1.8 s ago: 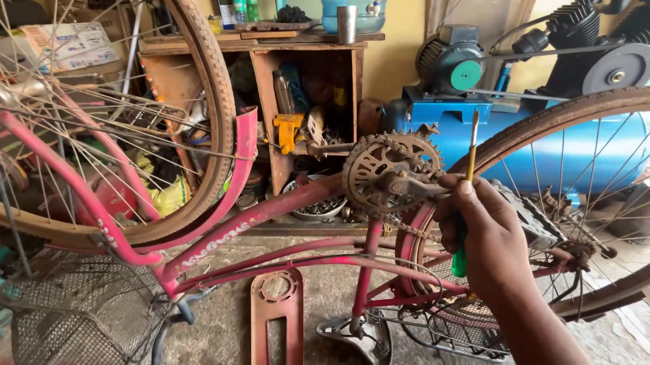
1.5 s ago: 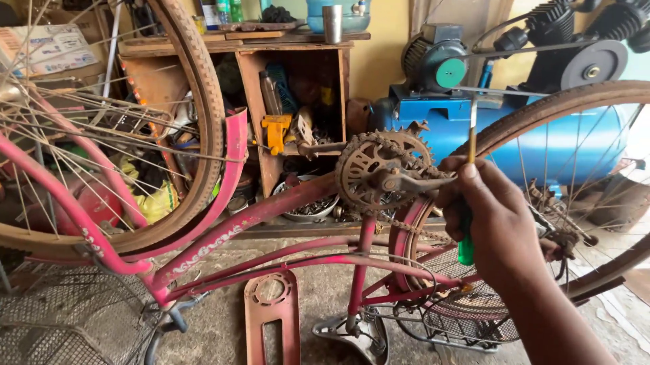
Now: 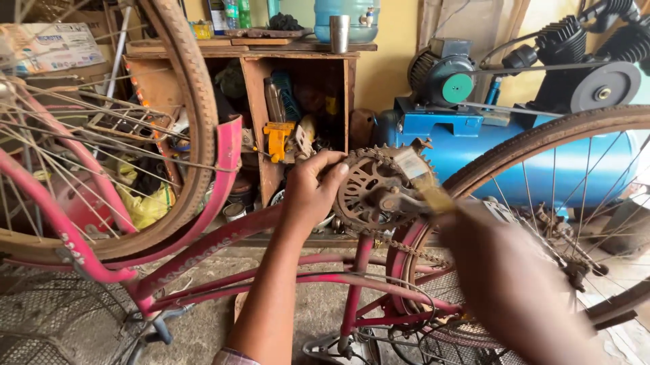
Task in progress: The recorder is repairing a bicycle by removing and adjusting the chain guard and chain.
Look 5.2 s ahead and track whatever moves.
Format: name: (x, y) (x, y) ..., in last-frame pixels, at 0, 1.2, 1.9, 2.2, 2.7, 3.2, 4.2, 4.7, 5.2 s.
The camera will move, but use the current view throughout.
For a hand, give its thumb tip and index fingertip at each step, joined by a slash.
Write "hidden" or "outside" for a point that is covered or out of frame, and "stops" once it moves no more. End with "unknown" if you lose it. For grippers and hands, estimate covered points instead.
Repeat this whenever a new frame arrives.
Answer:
green-handled screwdriver: (439, 201) (373, 227) (370, 184) (432, 255) (411, 267) (402, 261) (488, 180) (475, 197) (487, 202)
rusty bicycle chain: (411, 249) (350, 172) (343, 168) (375, 239) (362, 232) (363, 242) (382, 243) (388, 246) (387, 247)
bicycle crankset with chainring and pedals: (384, 193) (384, 193) (384, 193) (384, 193) (384, 193) (384, 193) (388, 196) (387, 203) (391, 206)
left hand: (348, 168)/(347, 158) (336, 179)/(340, 162) (340, 182)/(339, 167) (336, 189)/(335, 175) (330, 207)/(330, 206) (333, 216)/(329, 215) (336, 184)/(338, 170) (339, 179)/(339, 165) (342, 179)/(342, 166)
right hand: (451, 236)/(444, 226) (349, 202)/(335, 211) (366, 198)/(377, 196) (418, 261)/(427, 263) (395, 261)/(396, 240) (381, 260)/(382, 250) (463, 203)/(450, 194) (450, 217)/(437, 212) (455, 216)/(445, 210)

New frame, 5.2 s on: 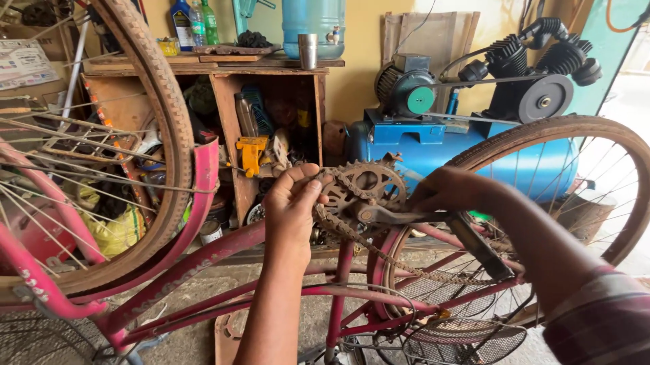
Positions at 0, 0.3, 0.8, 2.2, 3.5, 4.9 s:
green-handled screwdriver: (447, 196) (443, 183) (448, 182) (488, 171) (498, 317) (547, 294)
rusty bicycle chain: (362, 241) (356, 239) (364, 244) (380, 250) (436, 224) (436, 224)
bicycle crankset with chainring and pedals: (364, 205) (362, 203) (370, 202) (380, 208) (364, 203) (362, 205)
left hand: (317, 182)/(316, 169) (326, 185)/(322, 170) (333, 185)/(325, 174) (337, 184)/(332, 179) (454, 290)/(424, 249) (514, 280)/(504, 245)
right hand: (420, 210)/(412, 205) (422, 204)/(418, 200) (422, 206)/(422, 198) (449, 178)/(453, 180) (458, 284)/(447, 283) (506, 258)/(496, 255)

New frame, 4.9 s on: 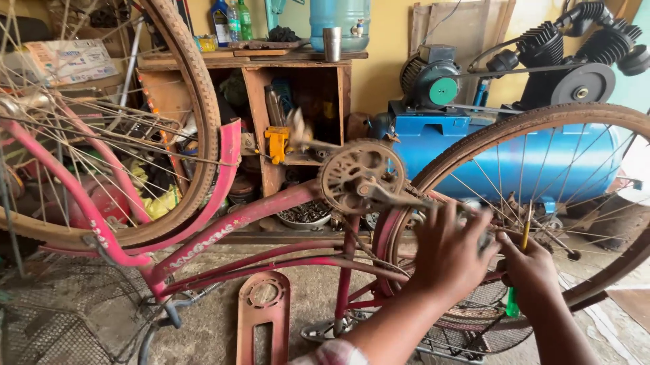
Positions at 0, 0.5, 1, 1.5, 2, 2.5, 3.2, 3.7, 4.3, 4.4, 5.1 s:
green-handled screwdriver: (522, 255) (522, 262) (537, 262) (636, 364) outside outside stops
bicycle crankset with chainring and pedals: (363, 179) (369, 181) (358, 163) (356, 189) stops
left hand: (497, 246)/(486, 212) (442, 296)/(443, 268) (516, 302)/(503, 259) outside/(573, 336) outside outside outside outside outside outside outside
right hand: (504, 234)/(497, 234) (511, 235)/(500, 243) (534, 247)/(515, 254) (615, 336)/(606, 345) outside outside outside outside outside outside outside

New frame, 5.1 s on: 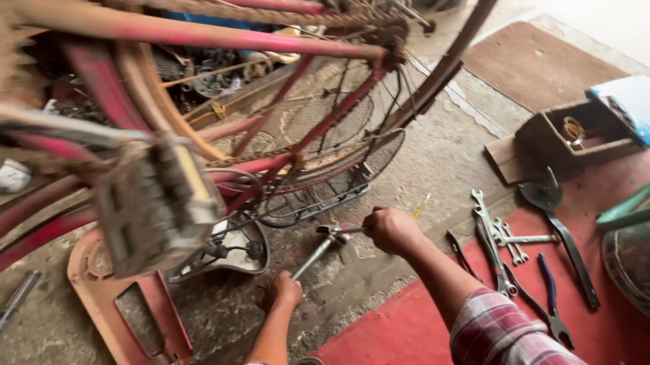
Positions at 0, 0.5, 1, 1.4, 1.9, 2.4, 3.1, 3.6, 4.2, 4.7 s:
bicycle crankset with chainring and pedals: (10, 86) (10, 86) (10, 86) (10, 86) (70, 42) (95, 44) (87, 32) (108, 36) (91, 39) (46, 26)
small steel spanner: (350, 230) (321, 217) (41, 191) outside outside hidden hidden hidden outside (8, 78)
metal-handled hammer: (315, 255) (275, 302) stops
left hand: (299, 283)/(294, 279) (278, 252)/(276, 249) (77, 209)/(101, 207) (20, 218)/(74, 184) outside/(70, 142) outside/(90, 159) (10, 148)/(115, 177) (56, 144)/(130, 171) (33, 156)/(110, 180) outside
right hand: (367, 231)/(367, 233) (354, 201)/(357, 200) (107, 86)/(172, 96) outside/(3, 40) outside outside outside outside outside/(3, 79) (86, 106)/(90, 88)

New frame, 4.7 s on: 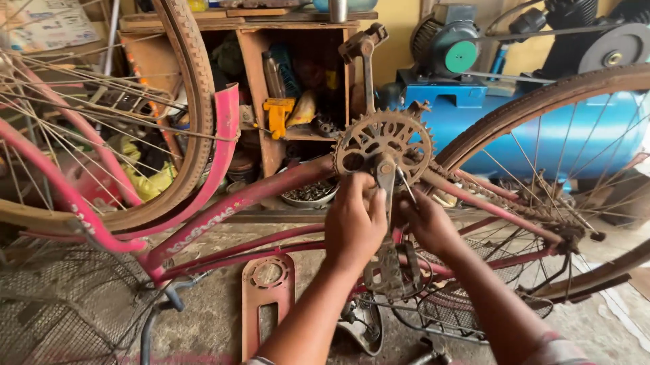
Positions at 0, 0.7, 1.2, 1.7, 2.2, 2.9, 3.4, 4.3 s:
small steel spanner: (406, 187) (460, 159) (427, 164) (417, 167) (415, 167) (408, 169) (429, 183) (416, 164)
left hand: (380, 192)/(371, 186) (392, 178)/(389, 150) (397, 189)/(397, 157) (400, 184)/(399, 157) (403, 184)/(401, 157) (403, 184)/(398, 156) (398, 188)/(397, 163) (399, 190)/(398, 159)
right hand: (406, 200)/(402, 191) (465, 155)/(464, 146) (435, 155)/(436, 150) (428, 153)/(423, 156) (431, 159)/(424, 161) (420, 162)/(423, 168) (448, 197)/(439, 199) (427, 140)/(427, 138)

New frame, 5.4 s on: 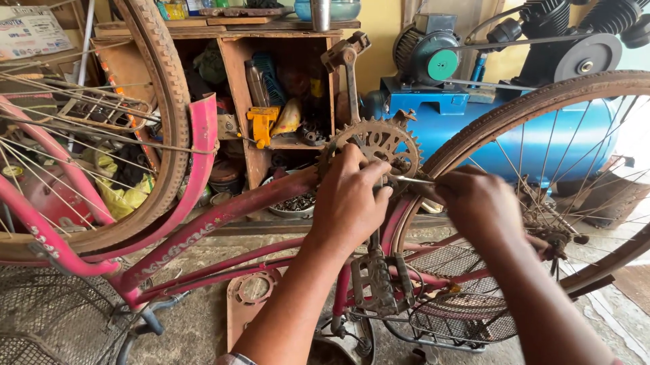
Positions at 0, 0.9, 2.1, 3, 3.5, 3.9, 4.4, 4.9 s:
small steel spanner: (418, 181) (467, 173) (418, 180) (409, 186) (412, 184) (418, 184) (417, 185) (423, 184)
left hand: (391, 192)/(389, 170) (386, 181)/(390, 173) (369, 177)/(368, 163) (377, 178)/(372, 170) (380, 175)/(372, 170) (381, 176)/(375, 170) (371, 170)/(374, 166) (365, 170)/(374, 169)
right hand: (434, 183)/(435, 181) (465, 164)/(468, 164) (389, 181)/(384, 180) (389, 176)/(384, 183) (389, 174)/(390, 182) (393, 171)/(390, 184) (392, 175)/(388, 183) (391, 181)/(392, 186)

